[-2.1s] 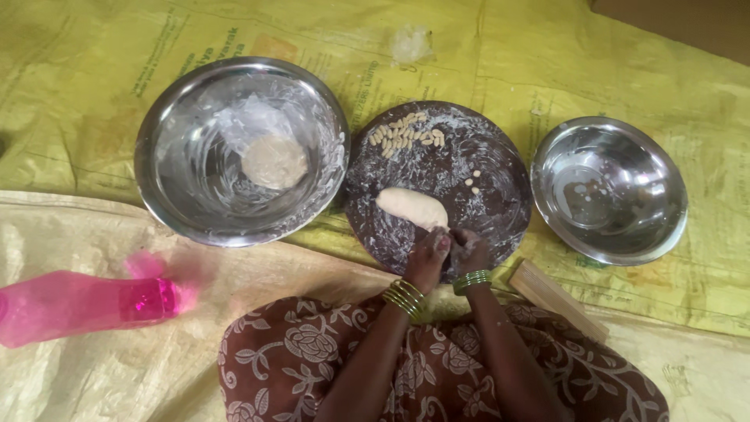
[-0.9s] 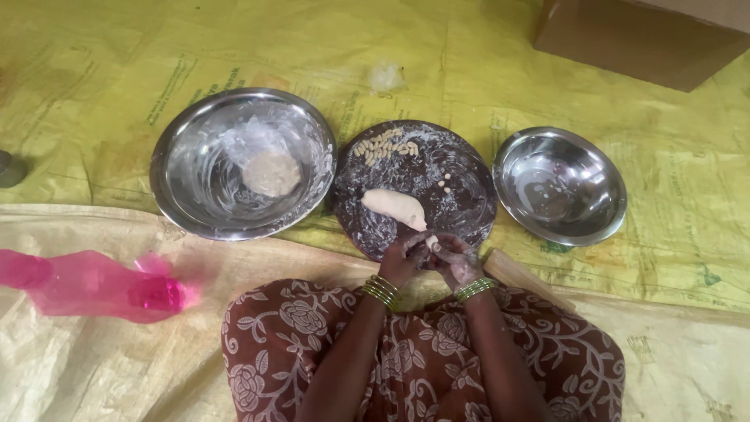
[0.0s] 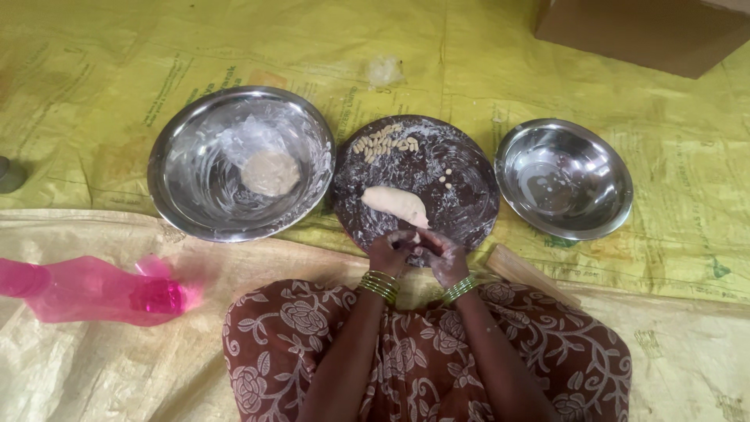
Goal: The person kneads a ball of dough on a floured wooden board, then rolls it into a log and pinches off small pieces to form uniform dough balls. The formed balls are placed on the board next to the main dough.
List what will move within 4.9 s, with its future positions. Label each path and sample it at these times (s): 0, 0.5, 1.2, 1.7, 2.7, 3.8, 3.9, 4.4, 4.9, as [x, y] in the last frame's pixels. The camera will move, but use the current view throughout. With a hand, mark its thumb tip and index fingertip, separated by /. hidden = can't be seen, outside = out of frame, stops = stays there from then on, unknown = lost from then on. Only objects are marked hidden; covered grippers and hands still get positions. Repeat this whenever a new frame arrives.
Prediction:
small pinched dough piece: [416, 239] [449, 233] [431, 242] [430, 243] [443, 236] [433, 245] [432, 243] [436, 241] [443, 234]
left hand: [415, 244]/[413, 234] [410, 243]/[417, 234] [425, 244]/[422, 237] [425, 241]/[422, 237] [400, 231]/[401, 235] stops
right hand: [418, 249]/[420, 232] [444, 229]/[441, 232] [431, 242]/[431, 230] [432, 245]/[429, 231] [441, 236]/[437, 233] [432, 243]/[431, 237] [431, 241]/[431, 239] [435, 237]/[435, 236] [444, 233]/[439, 237]

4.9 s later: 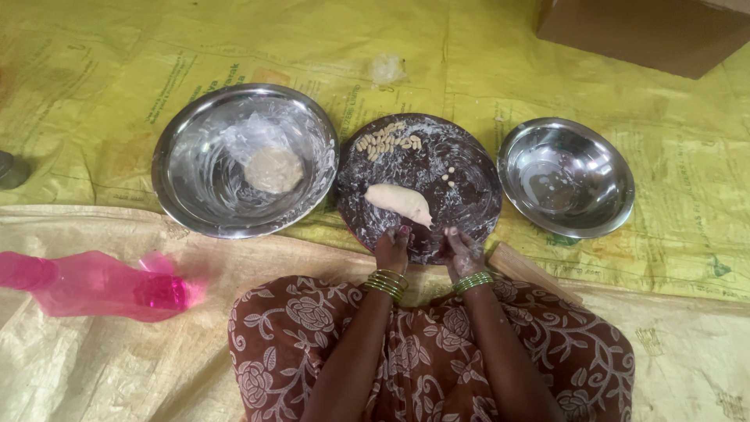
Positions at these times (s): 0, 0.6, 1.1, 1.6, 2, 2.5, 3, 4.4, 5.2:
left hand: [406, 227]/[407, 233] [415, 231]/[413, 232] [417, 235]/[412, 232] [419, 235]/[417, 248] [425, 236]/[424, 238] [428, 232]/[425, 234] [419, 217]/[412, 218] [406, 227]/[405, 225] [422, 233]/[417, 264]
right hand: [449, 230]/[444, 233] [451, 241]/[452, 231] [441, 230]/[443, 219] [423, 236]/[420, 233] [440, 218]/[438, 214] [429, 217]/[429, 208] [428, 237]/[428, 222] [424, 248]/[419, 231] [439, 232]/[436, 235]

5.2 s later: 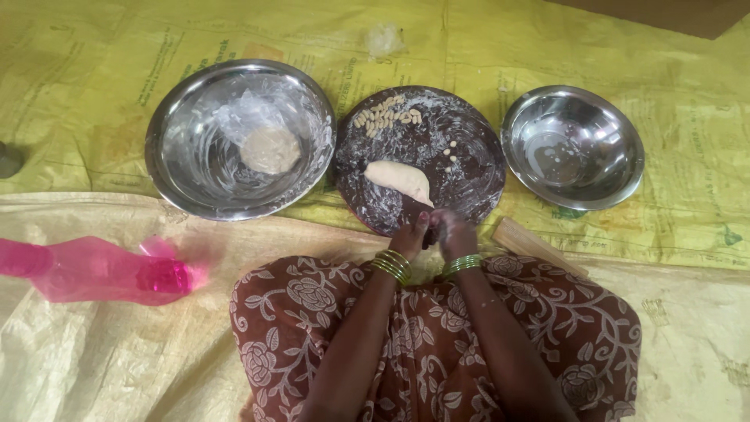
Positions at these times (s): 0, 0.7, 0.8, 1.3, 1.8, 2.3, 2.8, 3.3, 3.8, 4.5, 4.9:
large steel bowl: [240, 140] [240, 140] [240, 140] [240, 140] [240, 140] [240, 140] [240, 140] [240, 140] [240, 140] [243, 129] [270, 139]
round dough lump: [270, 150] [270, 150] [270, 150] [270, 150] [270, 150] [270, 150] [270, 150] [270, 150] [270, 150] [270, 143] [293, 158]
clear plastic bag: [253, 121] [253, 121] [253, 121] [253, 121] [253, 121] [253, 121] [253, 121] [253, 121] [253, 121] [254, 117] [285, 129]
left hand: [422, 214]/[419, 245] [423, 213]/[414, 244] [424, 213]/[416, 243] [425, 213]/[419, 239] [425, 213]/[420, 235] [424, 215]/[418, 238] [423, 215]/[418, 239] [420, 201]/[419, 224] [213, 167]/[184, 164] [234, 181]/[233, 184] [242, 189]/[240, 187]
right hand: [440, 213]/[437, 216] [434, 221]/[433, 217] [433, 218]/[434, 217] [433, 224]/[433, 217] [435, 222]/[431, 216] [434, 221]/[431, 218] [435, 226]/[435, 219] [431, 216]/[437, 203] [418, 236]/[435, 206] [421, 238]/[435, 214] [438, 220]/[446, 211]

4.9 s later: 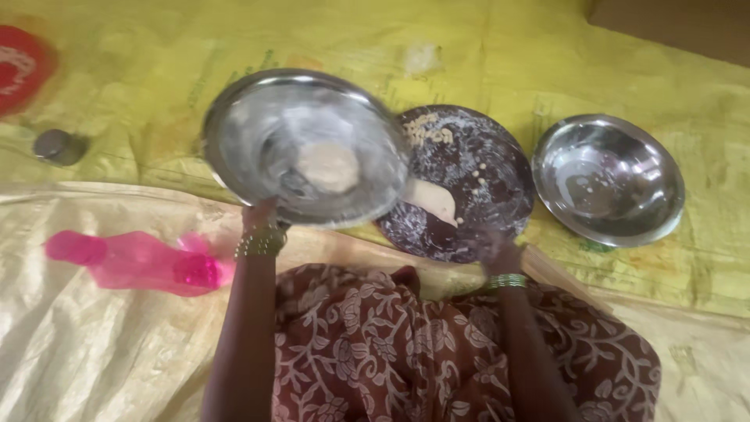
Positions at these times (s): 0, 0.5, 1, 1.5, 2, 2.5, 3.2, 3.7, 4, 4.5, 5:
large steel bowl: [307, 148] [490, 226] [418, 164] [345, 154] [357, 154] [366, 152] [406, 183] [405, 191] [404, 186] [413, 202] [406, 198]
dough log: [430, 198] hidden hidden hidden hidden [534, 182] [514, 185] [515, 207] stops
round dough lump: [328, 166] [483, 249] [431, 183] [365, 169] [376, 168] [382, 168] [411, 205] [411, 210] [414, 203] [416, 221] [405, 218]
clear plastic bag: [322, 138] [511, 208] [440, 146] [362, 136] [371, 135] [377, 134] [421, 168] [420, 170] [436, 177] [434, 199] [422, 217]
left hand: [277, 195]/[275, 193] [397, 242]/[394, 244] [349, 212]/[347, 211] [313, 205]/[311, 206] [323, 207]/[314, 207] [330, 205]/[330, 208] [329, 214]/[315, 214] [321, 212]/[312, 217] [324, 209]/[317, 215] [331, 217]/[321, 216] [327, 210]/[311, 213]
right hand: [468, 239]/[477, 229] [572, 241]/[633, 221] [556, 221]/[550, 219] [427, 215]/[438, 182] [437, 213]/[444, 190] [524, 201]/[552, 196] [487, 221]/[510, 197] [422, 173]/[433, 171] [451, 170]/[457, 162] [469, 190]/[473, 191] [417, 202]/[422, 196]

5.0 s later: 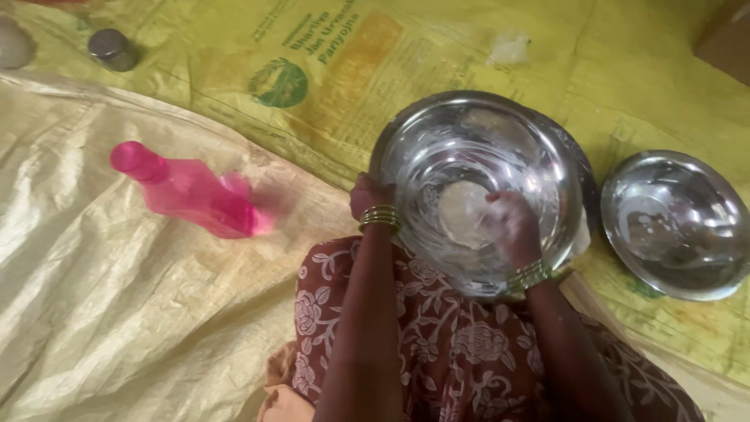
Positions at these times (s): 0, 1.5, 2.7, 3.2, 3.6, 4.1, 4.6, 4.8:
large steel bowl: [476, 193] [487, 198] [450, 136] [402, 120] [374, 133] [363, 121] stops
round dough lump: [466, 213] [481, 211] [463, 152] [420, 136] [400, 157] [390, 154] [387, 150] [385, 147]
clear plastic bag: [489, 218] [507, 236] [510, 167] [478, 135] [446, 204] [442, 210] [422, 195] [431, 219]
left hand: [392, 186]/[374, 184] [387, 189]/[376, 182] [369, 180]/[350, 187] [355, 194]/[340, 205] [344, 199]/[328, 213] [393, 175]/[388, 172] [386, 169]/[376, 180] [397, 157]/[381, 176]
right hand: [496, 203]/[501, 198] [503, 241]/[537, 227] [541, 155]/[523, 173] [513, 108]/[510, 112] [467, 257]/[473, 255] [452, 203]/[455, 199] [418, 158]/[409, 158] [403, 171]/[397, 176]

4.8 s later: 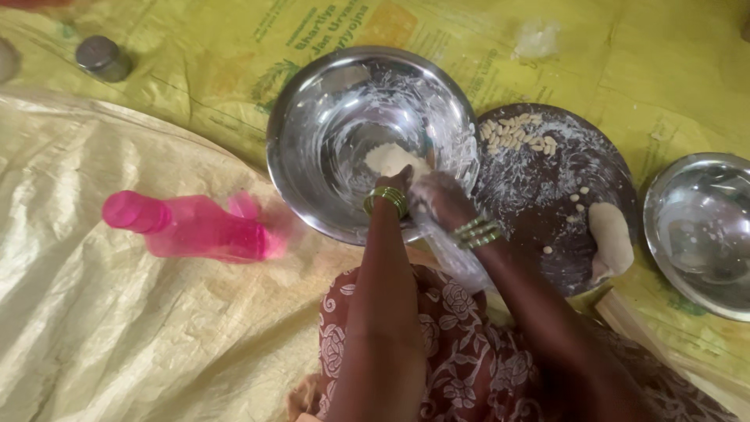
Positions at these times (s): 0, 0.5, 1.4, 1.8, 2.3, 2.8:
round dough lump: [396, 162] [402, 168] [401, 157] [423, 174] stops
clear plastic bag: [448, 240] [492, 243] [527, 262] [529, 258] [554, 293] [558, 276]
left hand: [407, 168]/[390, 186] [402, 159]/[382, 176] [447, 160]/[437, 155] [507, 249]/[507, 226] [524, 282]/[543, 265] [543, 272]/[542, 263]
right hand: [417, 190]/[411, 195] [519, 271]/[519, 269] [576, 271]/[575, 276] [543, 302]/[531, 307] [572, 280]/[562, 281] [532, 291]/[551, 272]

